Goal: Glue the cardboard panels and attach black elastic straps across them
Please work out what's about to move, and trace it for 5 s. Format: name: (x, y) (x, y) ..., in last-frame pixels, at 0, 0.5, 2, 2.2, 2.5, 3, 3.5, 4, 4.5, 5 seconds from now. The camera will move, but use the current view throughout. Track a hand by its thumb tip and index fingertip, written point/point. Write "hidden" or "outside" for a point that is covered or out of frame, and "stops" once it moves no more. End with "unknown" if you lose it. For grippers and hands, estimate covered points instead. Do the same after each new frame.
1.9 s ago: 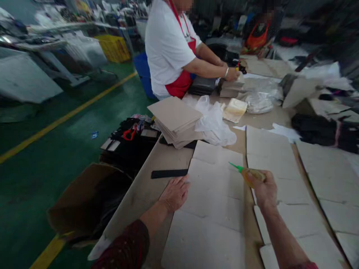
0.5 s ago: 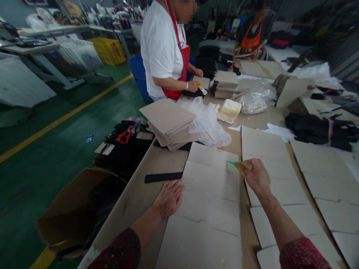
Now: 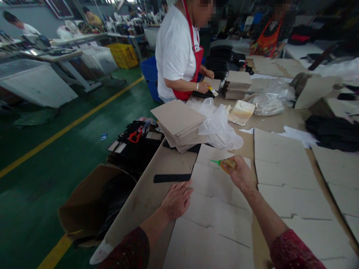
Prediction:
glue squeeze bottle with green nozzle: (227, 164) (218, 160) (249, 189) outside hidden hidden outside outside outside outside
left hand: (188, 198)/(195, 190) (188, 198)/(195, 191) (188, 194)/(194, 189) (188, 194)/(193, 188) (190, 193)/(191, 182) outside outside/(321, 264) outside outside outside
right hand: (224, 163)/(228, 164) (215, 160)/(218, 160) (250, 182)/(252, 185) outside unknown

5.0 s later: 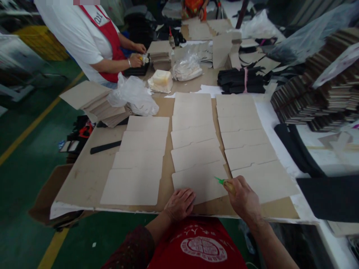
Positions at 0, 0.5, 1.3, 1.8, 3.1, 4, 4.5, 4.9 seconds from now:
glue squeeze bottle with green nozzle: (231, 186) (236, 187) (233, 186) (203, 193) (195, 192) (221, 170) (223, 156) (222, 154)
left hand: (193, 205)/(196, 195) (189, 204)/(195, 196) (188, 203)/(192, 198) (188, 203)/(188, 199) (183, 202)/(185, 196) (178, 182)/(181, 178) (178, 177)/(181, 169) (178, 177)/(181, 169)
right hand: (227, 186)/(227, 185) (230, 185)/(232, 186) (228, 185)/(231, 184) (200, 193)/(200, 190) (194, 193)/(194, 192) (216, 168)/(222, 166) (217, 155)/(222, 154) (219, 153)/(221, 152)

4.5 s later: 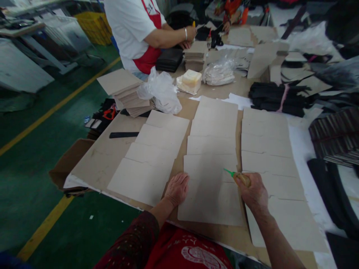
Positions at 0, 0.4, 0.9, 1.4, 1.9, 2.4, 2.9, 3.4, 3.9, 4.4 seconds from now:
glue squeeze bottle with green nozzle: (242, 179) (241, 176) (241, 177) (244, 175) (211, 177) (204, 175) (206, 177) (215, 172) (241, 156) (238, 153)
right hand: (236, 176)/(241, 176) (238, 174)/(240, 174) (236, 175)/(240, 176) (240, 173)/(243, 174) (207, 176)/(209, 174) (202, 174)/(202, 174) (203, 176)/(205, 175) (210, 170)/(215, 169) (237, 154)/(242, 155) (234, 151)/(238, 152)

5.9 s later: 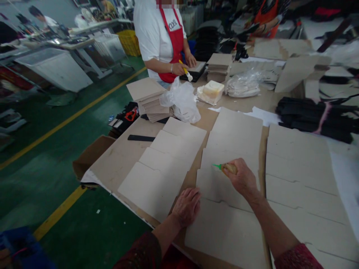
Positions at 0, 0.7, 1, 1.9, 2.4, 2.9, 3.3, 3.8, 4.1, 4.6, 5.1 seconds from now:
glue squeeze bottle with green nozzle: (229, 169) (223, 164) (227, 165) (269, 157) (265, 153) (266, 152) (266, 153) (265, 155) (266, 154) (266, 154) (264, 152)
left hand: (198, 204)/(203, 197) (204, 172)/(208, 168) (204, 172)/(209, 168) (202, 172)/(208, 165) (202, 171)/(209, 165) (202, 171)/(209, 165) (201, 172)/(208, 165) (208, 161)/(211, 156) (214, 155)/(213, 149) (210, 152)/(212, 147) (209, 152)/(213, 147)
right hand: (224, 168)/(228, 168) (221, 164)/(222, 165) (223, 165)/(226, 164) (264, 155)/(271, 156) (260, 151)/(264, 153) (261, 151)/(266, 152) (260, 150)/(264, 152) (259, 152)/(264, 154) (260, 152)/(264, 154) (261, 153)/(264, 155) (260, 150)/(263, 151)

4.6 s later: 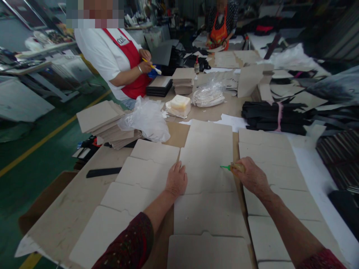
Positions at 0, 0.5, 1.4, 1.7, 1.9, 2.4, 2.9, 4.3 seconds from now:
glue squeeze bottle with green nozzle: (238, 167) (235, 164) (220, 161) (205, 161) (202, 160) (200, 158) (205, 155) (233, 143)
left hand: (185, 173)/(187, 167) (184, 172)/(187, 166) (184, 174)/(187, 165) (185, 174)/(187, 165) (185, 174)/(187, 165) (185, 174)/(187, 166) (184, 174)/(187, 165) (186, 152)/(189, 147)
right hand: (233, 167)/(236, 167) (232, 164)/(234, 164) (214, 161)/(219, 160) (200, 161)/(203, 160) (198, 161)/(201, 160) (198, 158)/(200, 158) (201, 155)/(204, 154) (229, 143)/(233, 143)

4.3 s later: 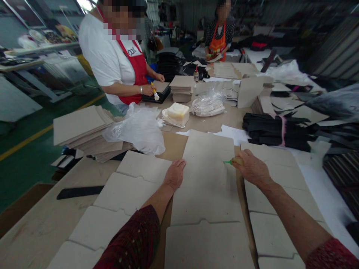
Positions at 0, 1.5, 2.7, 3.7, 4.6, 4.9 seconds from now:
glue squeeze bottle with green nozzle: (238, 161) (203, 154) (236, 143) stops
right hand: (233, 161)/(238, 161) (200, 155)/(203, 154) (231, 141)/(236, 141) stops

